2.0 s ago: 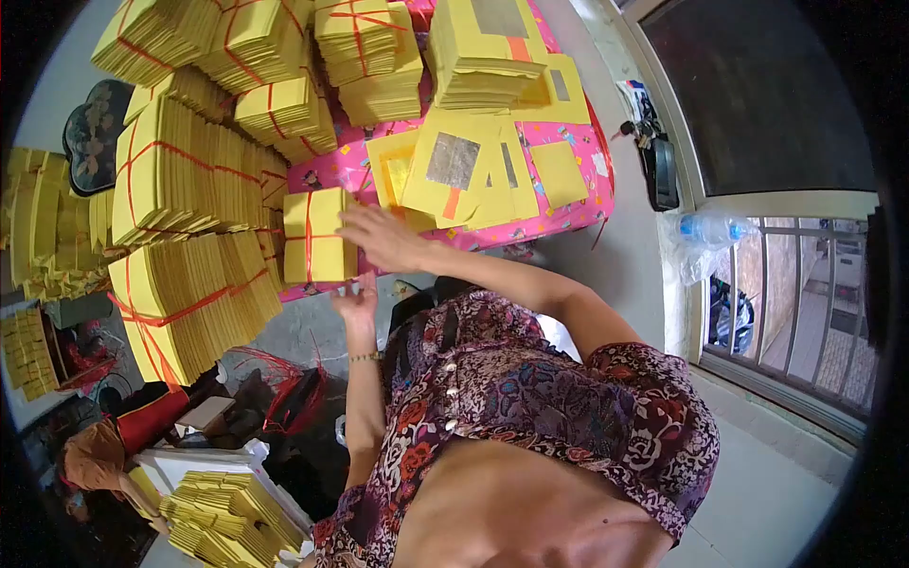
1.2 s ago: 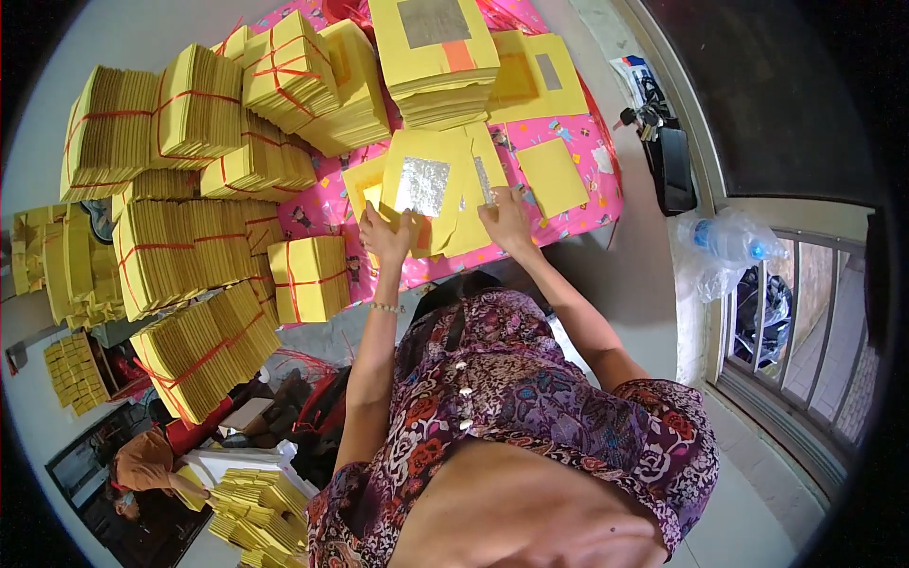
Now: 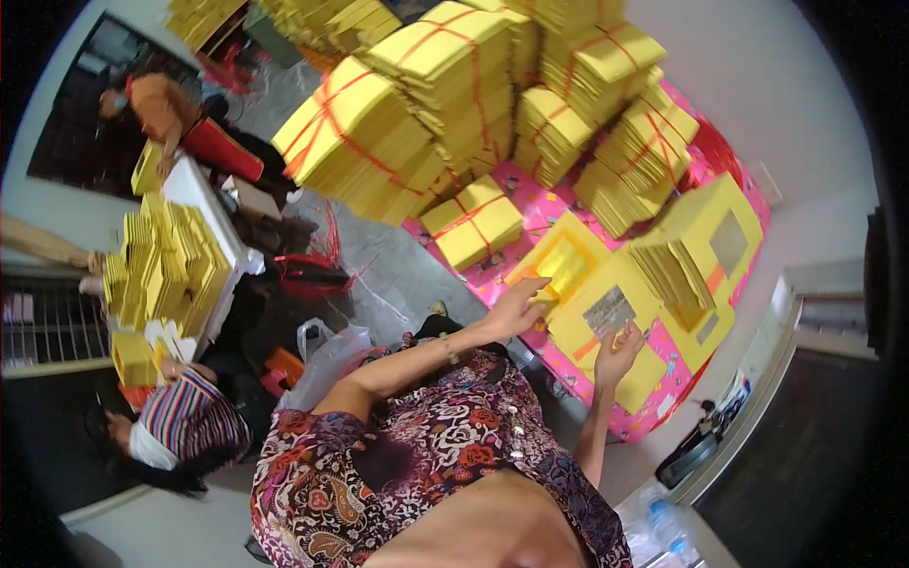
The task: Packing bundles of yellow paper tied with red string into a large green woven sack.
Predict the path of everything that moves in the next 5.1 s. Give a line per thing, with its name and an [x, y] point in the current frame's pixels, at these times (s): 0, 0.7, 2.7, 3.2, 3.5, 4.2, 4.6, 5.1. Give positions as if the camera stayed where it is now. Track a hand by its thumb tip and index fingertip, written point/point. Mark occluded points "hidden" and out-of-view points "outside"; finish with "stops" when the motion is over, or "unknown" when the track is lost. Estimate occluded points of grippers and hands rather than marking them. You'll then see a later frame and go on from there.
green woven sack: hidden [497, 185] [497, 185] [497, 185] [497, 185] [511, 169] [508, 140] [465, 106]
left hand: [542, 308]/[542, 274] [330, 228]/[331, 214] [356, 94]/[370, 95] [378, 125]/[388, 128] [404, 131]/[412, 132] [428, 136]/[435, 137] [463, 134]/[482, 124] [413, 105]/[421, 105]
right hand: [613, 332]/[630, 323] [404, 277]/[402, 272] [397, 121]/[401, 122] [445, 172]/[448, 172] [461, 187]/[467, 186] [493, 183]/[495, 184] [473, 154]/[475, 154] [427, 126]/[432, 128]

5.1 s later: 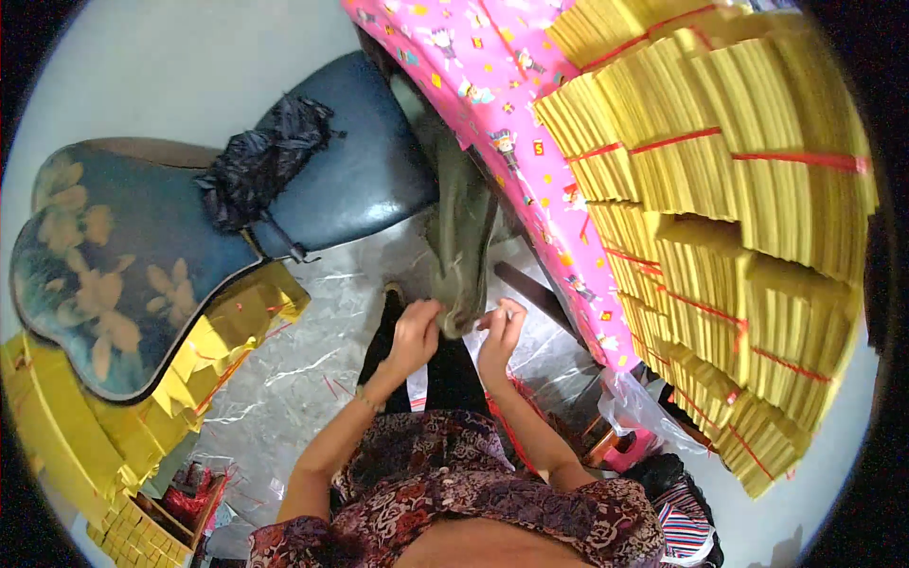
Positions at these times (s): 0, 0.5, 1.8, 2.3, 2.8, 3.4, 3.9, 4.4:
green woven sack: [460, 234] [432, 341] [286, 425] [352, 386] [412, 354] [368, 384] [339, 418] [405, 426]
left hand: [431, 321]/[440, 309] [377, 478]/[399, 449] [225, 559]/[210, 528] [235, 432]/[234, 419] [367, 435]/[388, 432] [270, 453]/[282, 440] [258, 467]/[213, 475] [333, 435]/[339, 418]
right hand: [488, 312]/[492, 303] [447, 289]/[424, 279] [402, 224]/[379, 238] [460, 337]/[459, 327] [390, 441]/[408, 436] [454, 263]/[452, 270] [384, 399]/[376, 373] [370, 394]/[359, 343]

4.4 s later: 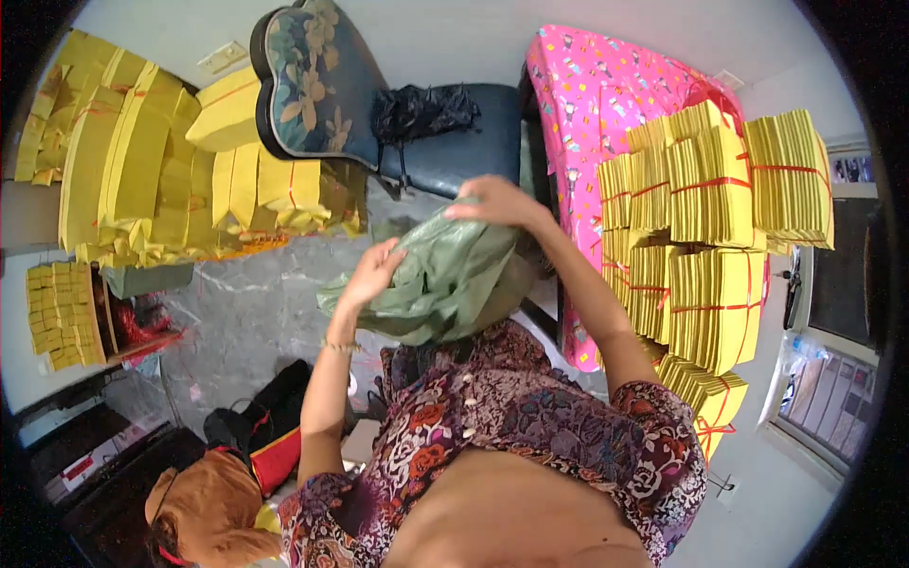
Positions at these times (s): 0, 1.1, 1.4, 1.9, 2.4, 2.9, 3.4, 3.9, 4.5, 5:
green woven sack: [438, 281] [410, 230] [430, 230] [422, 252] [434, 240] [404, 230] [417, 260] [385, 261] [437, 253] [449, 196]
left hand: [401, 247]/[409, 243] [437, 313]/[408, 278] [348, 348]/[340, 337] [420, 268]/[385, 232] [340, 245]/[353, 230] [275, 277]/[248, 277] [336, 219]/[348, 203] [310, 224]/[331, 217] [418, 262]/[370, 159] [380, 165]/[393, 164]
right hand: [455, 220]/[459, 202] [448, 204]/[431, 206] [530, 122]/[510, 120] [450, 172]/[424, 187] [442, 279]/[454, 237] [466, 263]/[444, 263] [479, 274]/[472, 262] [435, 262]/[449, 182] [437, 196]/[417, 198] [465, 219]/[474, 197]

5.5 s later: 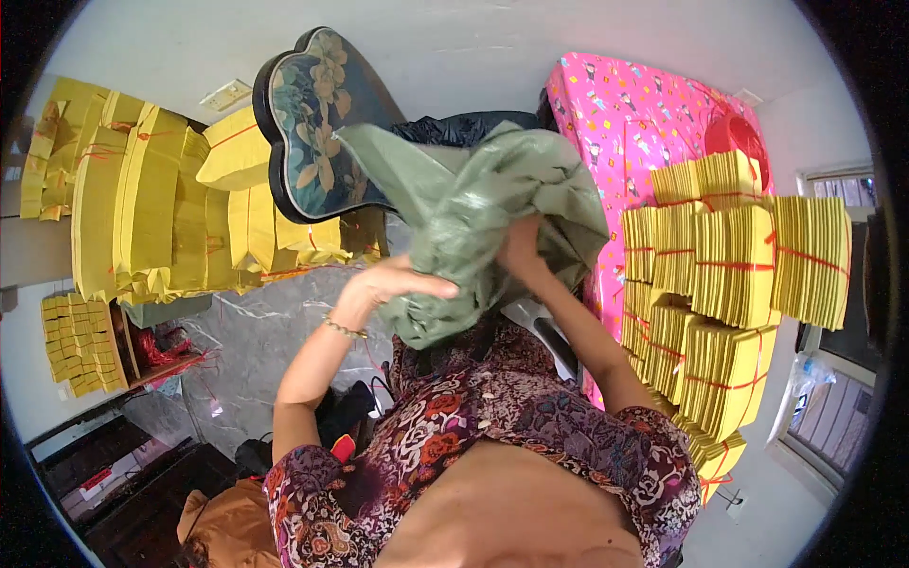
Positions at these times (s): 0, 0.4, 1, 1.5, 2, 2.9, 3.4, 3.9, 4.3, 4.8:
green woven sack: [483, 220] [439, 244] [381, 309] [389, 302] [409, 227] [463, 181] [460, 176] [461, 175] [476, 153] [474, 182]
black folding umbrella: [462, 129] [462, 129] [462, 129] [441, 135] [496, 72] [705, 54] [622, 62] [605, 63] stops
left hand: [447, 278]/[462, 250] [382, 291]/[397, 292] [361, 367]/[373, 362] [369, 364]/[380, 358] [387, 294]/[398, 294] [423, 234]/[432, 240] [413, 223]/[424, 228] [415, 199]/[425, 202] [423, 154]/[436, 156] [434, 151]/[441, 158]
right hand: [482, 217]/[497, 190] [468, 275]/[464, 257] [423, 195]/[438, 192] [426, 187]/[438, 181] [492, 137]/[493, 140] [666, 45]/[651, 49] [585, 53]/[586, 65] [567, 75]/[576, 76] [475, 196]/[476, 193] [472, 226]/[475, 218]

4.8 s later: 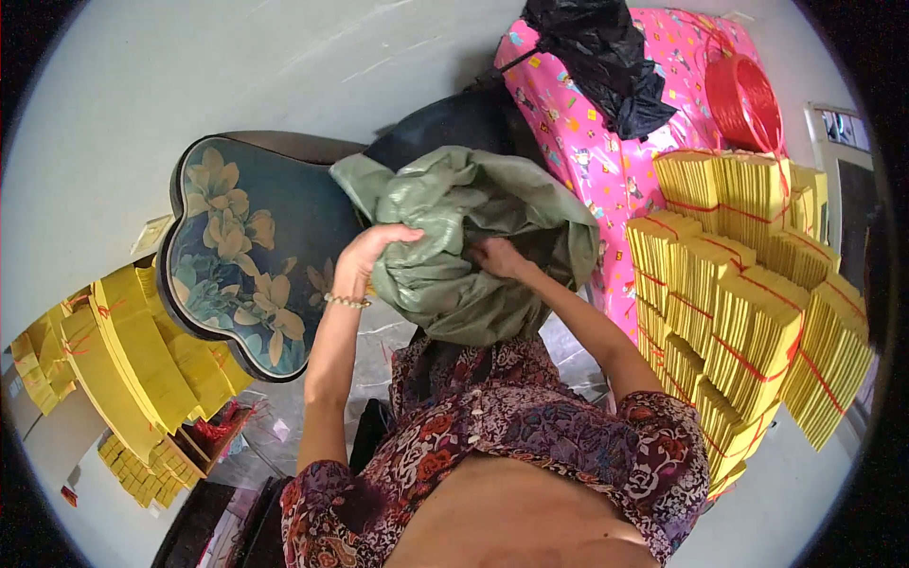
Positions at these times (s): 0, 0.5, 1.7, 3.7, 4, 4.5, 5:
green woven sack: [469, 244] [467, 203] [445, 190] [592, 335] [592, 335] [592, 335] [465, 195]
yellow paper bundle tied with red string: [829, 362] [829, 362] hidden [840, 358] [840, 383] [496, 234] [475, 210]
left hand: [414, 233]/[423, 232] [386, 156]/[376, 143] [475, 236]/[473, 219] unknown
right hand: [471, 263]/[470, 246] [489, 231]/[488, 218] [436, 150]/[439, 146] [834, 409]/[836, 380] [833, 440]/[850, 402] [540, 252]/[587, 191] [498, 212]/[506, 205]

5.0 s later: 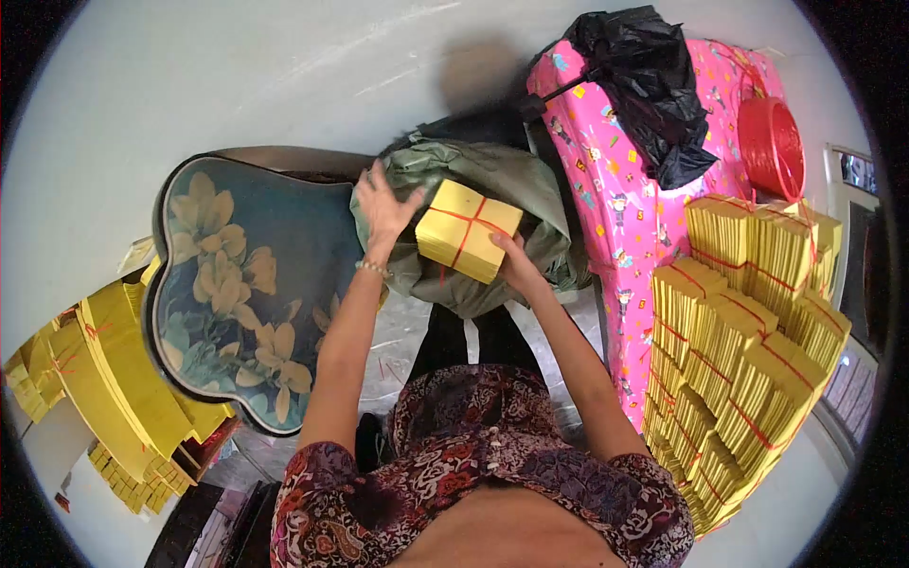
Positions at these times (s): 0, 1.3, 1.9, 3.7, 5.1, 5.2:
green woven sack: [462, 220] [451, 227] [438, 217] [446, 240] [638, 387] [638, 387]
yellow paper bundle tied with red string: [467, 230] [438, 202] [428, 202] [420, 203] [618, 376] [618, 376]
yellow paper bundle tied with red string: [770, 395] [770, 395] [770, 395] [770, 395] [772, 367] [772, 352]
left hand: [423, 201]/[391, 167] [483, 302]/[488, 274] [380, 181]/[362, 163] [486, 281]/[481, 265] [781, 337]/[777, 315] [777, 319]/[771, 301]
right hand: [494, 238]/[501, 227] [453, 187]/[453, 192] [444, 192]/[447, 193] [440, 211]/[442, 209] [773, 434]/[799, 434] [778, 422]/[793, 418]

